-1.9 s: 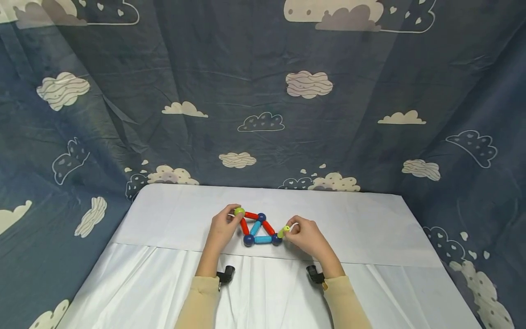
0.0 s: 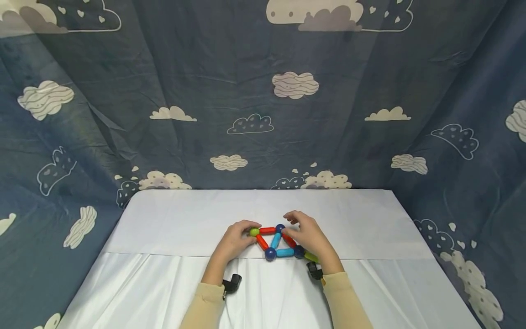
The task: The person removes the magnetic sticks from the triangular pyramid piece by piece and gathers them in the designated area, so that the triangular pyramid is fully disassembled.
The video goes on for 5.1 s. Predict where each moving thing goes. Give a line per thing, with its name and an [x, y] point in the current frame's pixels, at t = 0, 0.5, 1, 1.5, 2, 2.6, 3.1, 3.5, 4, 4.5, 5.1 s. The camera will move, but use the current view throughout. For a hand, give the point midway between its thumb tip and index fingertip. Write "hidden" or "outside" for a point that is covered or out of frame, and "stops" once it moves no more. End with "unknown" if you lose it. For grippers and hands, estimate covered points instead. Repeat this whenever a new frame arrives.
magnetic stick and ball structure: [280, 244] [282, 250] [284, 252] [284, 252] [285, 252] [286, 241] [281, 223] stops
lime green ball: [254, 232] [257, 238] [259, 240] [259, 242] [258, 243] [259, 241] [250, 232] [250, 231] [249, 231] [243, 226] [217, 203]
red magnetic stick: [262, 242] [269, 248] [270, 250] [270, 251] [271, 251] [273, 246] [262, 235] stops
red magnetic stick: [267, 230] [273, 234] [274, 235] [274, 234] [275, 233] [274, 227] [264, 216] stops
dark blue ball: [280, 228] [285, 232] [285, 233] [285, 233] [286, 231] [281, 221] [276, 213] stops
lime green magnetic stick: [311, 258] [320, 259] [329, 261] [329, 260] [330, 260] [327, 242] [311, 227] stops
left hand: [266, 232] [274, 241] [276, 243] [275, 244] [277, 247] [277, 242] [268, 231] [261, 230] [261, 230] [254, 223] [227, 200]
right hand: [290, 223] [281, 230] [280, 234] [280, 233] [281, 231] [289, 217] [276, 231] stops

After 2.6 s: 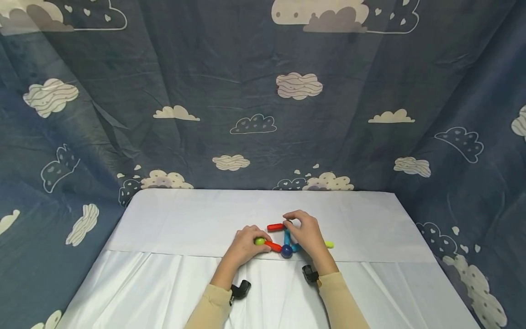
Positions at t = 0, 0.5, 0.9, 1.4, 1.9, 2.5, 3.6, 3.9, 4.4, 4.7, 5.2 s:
magnetic stick and ball structure: [288, 242] [283, 224] stops
lime green ball: [260, 241] [251, 233] [251, 231] [251, 231] [245, 226] [218, 203] [181, 208] stops
red magnetic stick: [274, 247] [264, 235] stops
red magnetic stick: [275, 228] [265, 217] stops
lime green magnetic stick: [329, 244] [313, 229] stops
left hand: [278, 243] [269, 232] [263, 231] [262, 231] [255, 223] [229, 200] [189, 206] [189, 208] [188, 206] [188, 194] [261, 216]
right hand: [291, 219] [277, 232] stops

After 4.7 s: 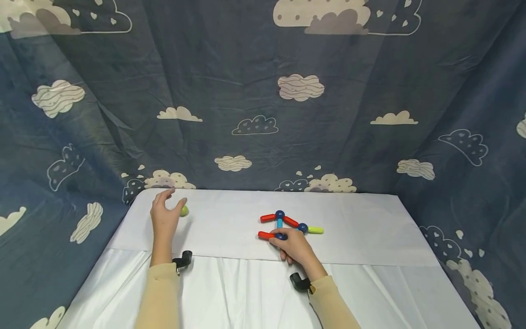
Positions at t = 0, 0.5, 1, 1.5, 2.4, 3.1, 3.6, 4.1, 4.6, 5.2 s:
red magnetic stick: [266, 236] [266, 235] [266, 235] [265, 238] [262, 233] [242, 194] [236, 197] stops
left hand: [190, 194] [262, 217] [271, 232] [271, 235] [269, 231] [248, 194] [241, 196] [241, 200] [240, 196] [252, 201]

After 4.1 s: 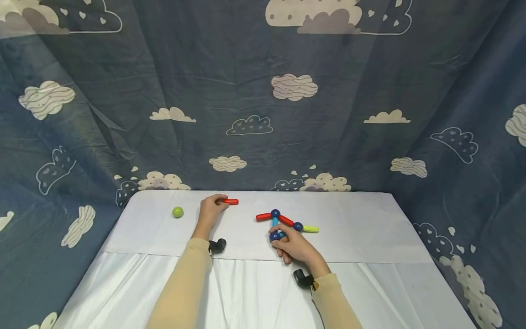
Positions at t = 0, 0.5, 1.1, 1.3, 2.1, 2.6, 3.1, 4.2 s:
magnetic stick and ball structure: [280, 224] [280, 224] [280, 224] [279, 225] [274, 234] [273, 242] [275, 245] [275, 248]
red magnetic stick: [264, 217] [264, 217] [264, 217] [262, 218] [257, 228] [258, 231] [259, 233] [253, 225]
dark blue ball: [275, 214] [275, 214] [275, 214] [274, 215] [269, 223] [269, 226] [271, 228] [271, 232]
lime green magnetic stick: [311, 228] [311, 228] [311, 228] [311, 228] [307, 236] [310, 240] [313, 244] [314, 246]
left hand: [236, 200] [236, 196] [247, 202] [251, 207] [261, 226] [263, 231] [264, 232] [258, 224]
right hand: [277, 236] [277, 237] [277, 237] [277, 238] [274, 250] [277, 229] stops

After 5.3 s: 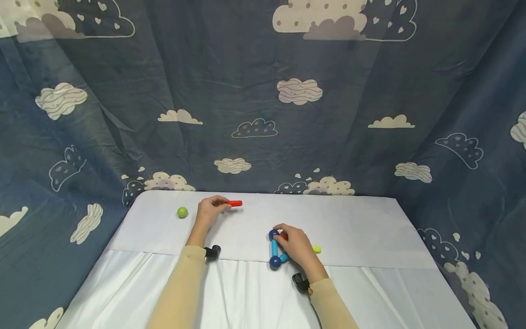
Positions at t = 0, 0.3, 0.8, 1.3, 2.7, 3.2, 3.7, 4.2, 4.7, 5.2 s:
magnetic stick and ball structure: [278, 250] [278, 250] [278, 251] [278, 251] [277, 258] [277, 258] [278, 259] [285, 255] [287, 254] [289, 249]
dark blue ball: [273, 235] [273, 235] [273, 235] [273, 235] [266, 241] [266, 242] [265, 241] [263, 244] stops
lime green magnetic stick: [317, 249] [317, 249] [317, 249] [317, 249] [312, 243] [312, 244] [314, 246] [319, 239] [316, 237] [312, 234]
left hand: [238, 202] [238, 203] [238, 204] [237, 203] [276, 240] [275, 240] [274, 240] [276, 242] [277, 248] [277, 248]
right hand: [281, 232] [281, 232] [281, 233] [281, 232] [281, 243] [281, 244] [283, 241] [291, 234] [292, 224] [289, 257]

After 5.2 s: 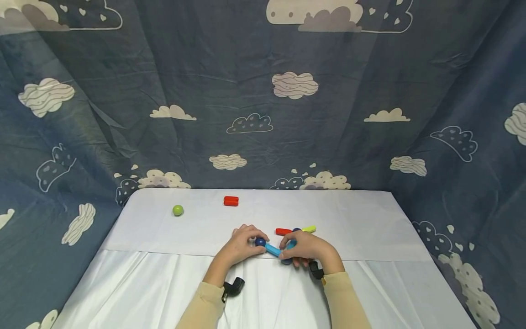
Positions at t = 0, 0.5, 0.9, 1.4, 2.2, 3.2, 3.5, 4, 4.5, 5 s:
magnetic stick and ball structure: [286, 244] [286, 236] [284, 229] stops
dark blue ball: [260, 242] [258, 240] [256, 237] [256, 237] [248, 225] [174, 207] [164, 207] [164, 209] [167, 209] [168, 211]
lime green magnetic stick: [309, 229] [304, 220] [297, 212] stops
left hand: [275, 243] [273, 240] [270, 235] [269, 235] [259, 223] [183, 205] [173, 204] [172, 207] [174, 208] [171, 202]
right hand: [287, 253] [286, 248] [283, 241] stops

